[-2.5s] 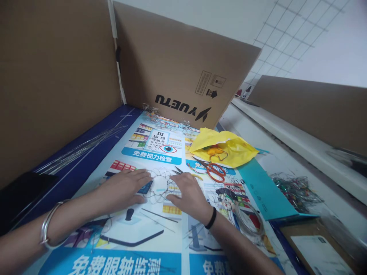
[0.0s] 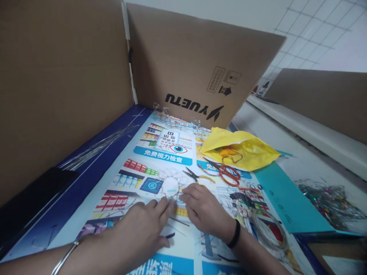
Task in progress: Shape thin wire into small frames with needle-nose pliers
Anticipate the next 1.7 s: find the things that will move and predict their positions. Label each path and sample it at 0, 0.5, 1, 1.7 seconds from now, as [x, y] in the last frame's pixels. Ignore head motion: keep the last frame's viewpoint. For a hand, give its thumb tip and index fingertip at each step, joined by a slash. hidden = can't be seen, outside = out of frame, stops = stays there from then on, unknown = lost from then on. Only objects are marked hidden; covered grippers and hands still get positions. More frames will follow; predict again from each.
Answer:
left hand: [167, 239]/[173, 205] [169, 242]/[171, 209] [157, 238]/[168, 206] [147, 224]/[163, 199]

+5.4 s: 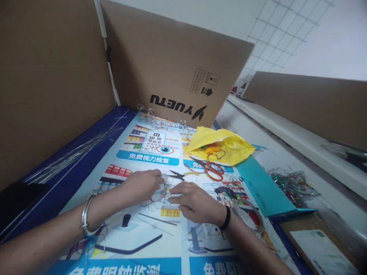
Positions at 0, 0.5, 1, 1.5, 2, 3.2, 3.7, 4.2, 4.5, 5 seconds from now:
flower-shaped wire frame: [159, 192] [159, 192] [158, 193] [160, 192] [158, 191] [163, 162] [170, 151] hidden hidden hidden
right hand: [182, 207]/[168, 204] [181, 206]/[168, 204] [180, 208]/[167, 204] [161, 207]/[162, 180] [163, 206]/[161, 180] [169, 191]/[171, 176] stops

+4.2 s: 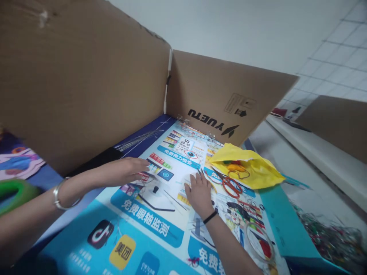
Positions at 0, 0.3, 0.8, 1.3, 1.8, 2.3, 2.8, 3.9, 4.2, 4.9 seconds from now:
left hand: [144, 177]/[154, 172] [110, 230]/[123, 194] [103, 212]/[114, 203] [101, 219]/[116, 219] [101, 224]/[112, 226] [104, 229]/[114, 233] [106, 226]/[122, 222] [114, 226]/[129, 219] [130, 182]/[136, 182] [120, 184]/[121, 188]

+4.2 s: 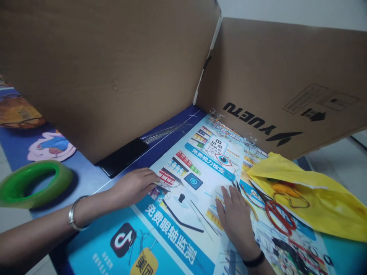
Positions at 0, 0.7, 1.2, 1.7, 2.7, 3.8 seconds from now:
left hand: [156, 186]/[161, 186] [145, 184]/[145, 187] [144, 196]/[148, 199] [139, 223]/[154, 222] [154, 205]/[169, 204] [153, 205]/[170, 205]

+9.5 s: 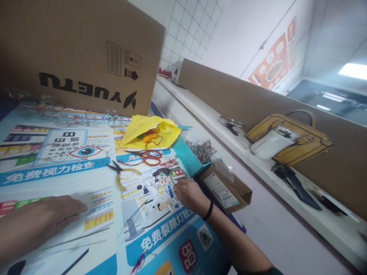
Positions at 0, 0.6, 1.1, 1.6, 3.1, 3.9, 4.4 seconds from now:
short thin silver wire: hidden [166, 184] [178, 176] [74, 181] [55, 171] [53, 174] [66, 165]
right hand: [176, 191]/[178, 194] [171, 189]/[171, 190] [182, 181]/[181, 182] [88, 181]/[91, 181] [60, 171]/[68, 170] [53, 181]/[58, 173] [84, 165]/[83, 164]

